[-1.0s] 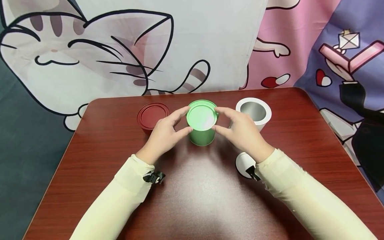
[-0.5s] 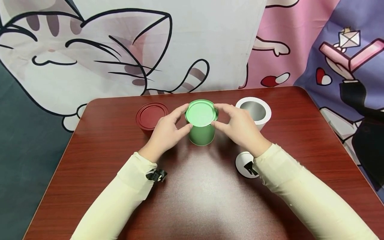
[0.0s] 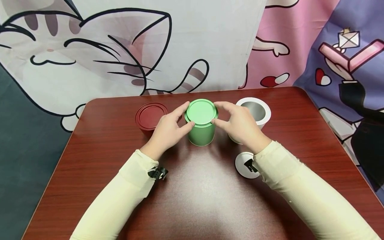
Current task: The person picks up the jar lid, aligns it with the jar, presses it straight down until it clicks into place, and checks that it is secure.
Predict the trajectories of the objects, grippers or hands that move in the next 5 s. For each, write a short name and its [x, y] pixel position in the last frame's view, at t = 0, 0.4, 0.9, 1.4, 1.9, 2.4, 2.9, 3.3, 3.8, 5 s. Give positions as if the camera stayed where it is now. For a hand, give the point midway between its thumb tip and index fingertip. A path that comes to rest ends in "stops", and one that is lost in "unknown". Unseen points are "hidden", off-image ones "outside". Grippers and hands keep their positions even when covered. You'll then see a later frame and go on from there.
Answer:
left hand: [191, 112] [191, 112] [191, 110] [192, 111] [192, 112] [191, 113] [189, 119] [188, 124] [187, 133] [208, 155]
right hand: [213, 112] [214, 111] [212, 111] [210, 113] [208, 113] [209, 113] [218, 120] [222, 125] [228, 134] [240, 149]

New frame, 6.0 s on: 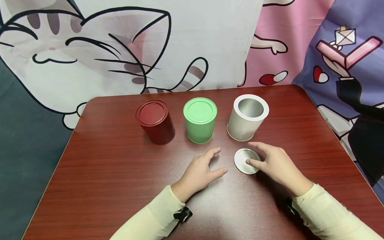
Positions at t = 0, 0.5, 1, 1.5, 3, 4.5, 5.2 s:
white jar lid: [247, 161] [247, 161] [247, 161] [247, 161] [246, 159] [247, 145] [251, 138]
left hand: [223, 160] [230, 160] [233, 162] [234, 162] [236, 163] [236, 147] [238, 141]
right hand: [248, 153] [251, 155] [253, 158] [255, 160] [256, 161] [262, 150] [267, 144]

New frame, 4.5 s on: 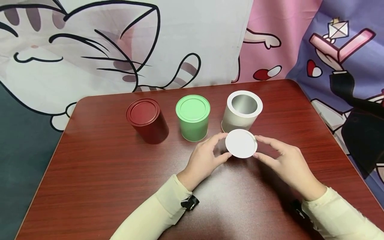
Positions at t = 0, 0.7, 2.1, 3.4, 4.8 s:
white jar lid: [241, 143] [244, 136] [246, 115] [246, 102] [244, 103]
left hand: [230, 145] [231, 139] [235, 115] [235, 102] [235, 100]
right hand: [256, 148] [261, 142] [261, 119] [259, 104] [252, 105]

